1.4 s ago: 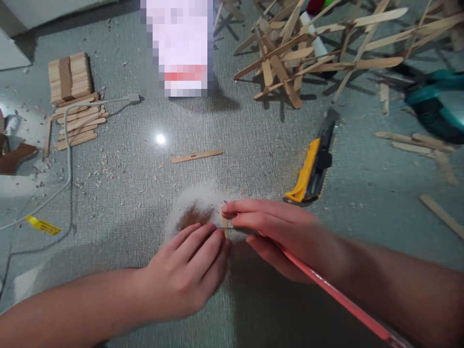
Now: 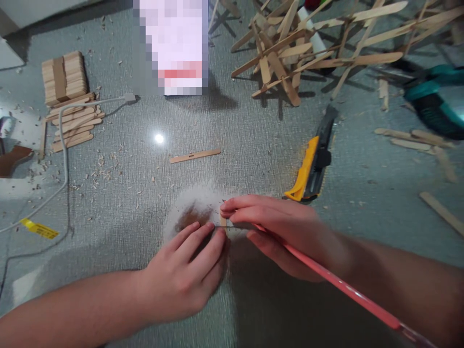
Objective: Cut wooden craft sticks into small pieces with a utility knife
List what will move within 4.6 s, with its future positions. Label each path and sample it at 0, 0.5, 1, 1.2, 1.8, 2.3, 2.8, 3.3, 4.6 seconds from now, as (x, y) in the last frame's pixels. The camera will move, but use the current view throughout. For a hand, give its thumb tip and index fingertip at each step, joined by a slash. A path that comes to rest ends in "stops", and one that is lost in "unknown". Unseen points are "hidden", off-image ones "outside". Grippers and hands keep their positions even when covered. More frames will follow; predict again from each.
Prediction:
pink pencil: (337, 282) (332, 237) (317, 239) (322, 241) (324, 240) (324, 242) (321, 242) (318, 241) (325, 243)
right hand: (247, 232)/(232, 230) (250, 228)/(252, 236) (237, 228)/(251, 239) (237, 229)/(250, 240) (238, 228)/(250, 238) (239, 228)/(254, 238) (239, 228)/(254, 238) (238, 227)/(251, 240) (237, 223)/(238, 230)

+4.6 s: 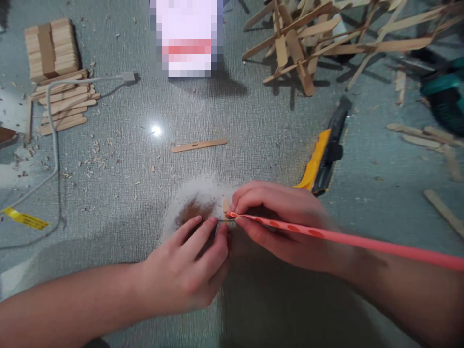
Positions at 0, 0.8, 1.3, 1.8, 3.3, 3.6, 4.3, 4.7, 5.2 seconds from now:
pink pencil: (339, 238) (340, 236) (342, 235) (342, 235) (333, 255) stops
right hand: (241, 216)/(243, 223) (241, 216)/(244, 223) (241, 217)/(243, 222) (242, 217)/(244, 223) (240, 225)/(260, 239) stops

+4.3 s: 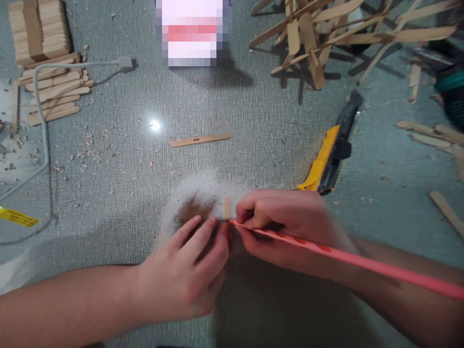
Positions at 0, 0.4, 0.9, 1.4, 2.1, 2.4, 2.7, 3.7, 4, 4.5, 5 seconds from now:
pink pencil: (341, 255) (342, 255) (342, 255) (342, 254) (344, 254) (343, 254) (343, 253) (348, 250) (354, 251) (361, 256) (362, 249)
clear triangle ruler: (214, 230) (214, 229) (214, 229) (214, 229) (213, 230) (213, 229) (213, 229) (210, 230) (211, 228) (214, 224) (216, 220)
left hand: (221, 262)/(230, 240) (220, 262)/(228, 243) (221, 263)/(229, 242) (219, 261)/(229, 241) (218, 262)/(228, 245) (218, 263)/(229, 244) (217, 264)/(228, 245) (224, 272)/(236, 253) (227, 275)/(233, 255) (225, 273)/(234, 255) (223, 257)/(223, 253)
right hand: (241, 224)/(263, 237) (243, 223)/(264, 237) (246, 221)/(266, 238) (245, 224)/(267, 238) (245, 223)/(267, 238) (245, 223)/(268, 239) (245, 223)/(268, 238) (241, 216)/(243, 223) (242, 217)/(245, 225) (246, 218)/(251, 225) (245, 215)/(253, 221)

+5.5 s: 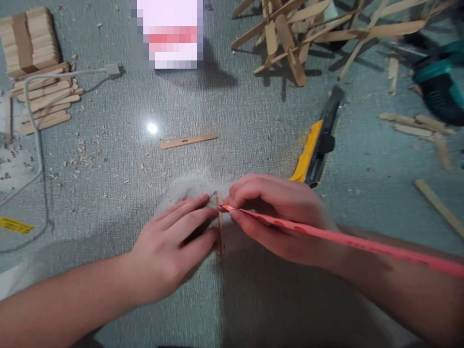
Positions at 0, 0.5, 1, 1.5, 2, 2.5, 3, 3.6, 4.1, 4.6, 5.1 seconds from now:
pink pencil: (335, 237) (334, 229) (332, 226) (332, 226) (335, 229) (334, 227) (327, 251) (324, 253) (325, 254) (328, 252) (328, 250)
left hand: (211, 244)/(216, 234) (211, 237)/(218, 223) stops
right hand: (234, 212)/(239, 217) (264, 218)/(239, 223) (260, 215)/(238, 223) (261, 216)/(237, 221) (267, 217)/(243, 226) (264, 214)/(249, 227) (236, 222)/(248, 234) (237, 222)/(252, 236) (237, 221)/(249, 236) (236, 222)/(249, 236) (235, 220)/(247, 233)

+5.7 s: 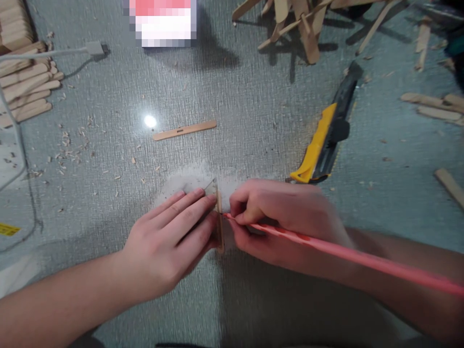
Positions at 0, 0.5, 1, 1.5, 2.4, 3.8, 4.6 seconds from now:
right hand: (236, 218)/(247, 231) (237, 217)/(249, 231) (236, 219)/(249, 234) (236, 221)/(250, 236) stops

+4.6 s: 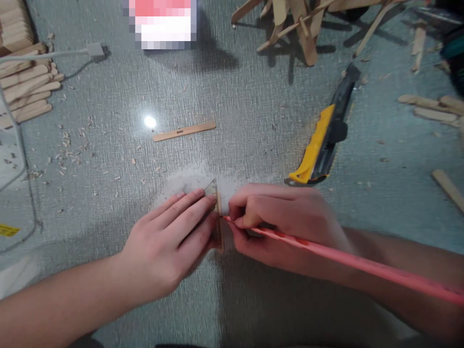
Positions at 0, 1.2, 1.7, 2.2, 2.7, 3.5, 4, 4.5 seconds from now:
pink pencil: (338, 256) (334, 252) (335, 250) (337, 249) (330, 255) (328, 253) stops
right hand: (239, 220)/(252, 238) (236, 218)/(241, 229) (235, 217)/(239, 226) (235, 217)/(241, 225) (235, 220)/(246, 237) stops

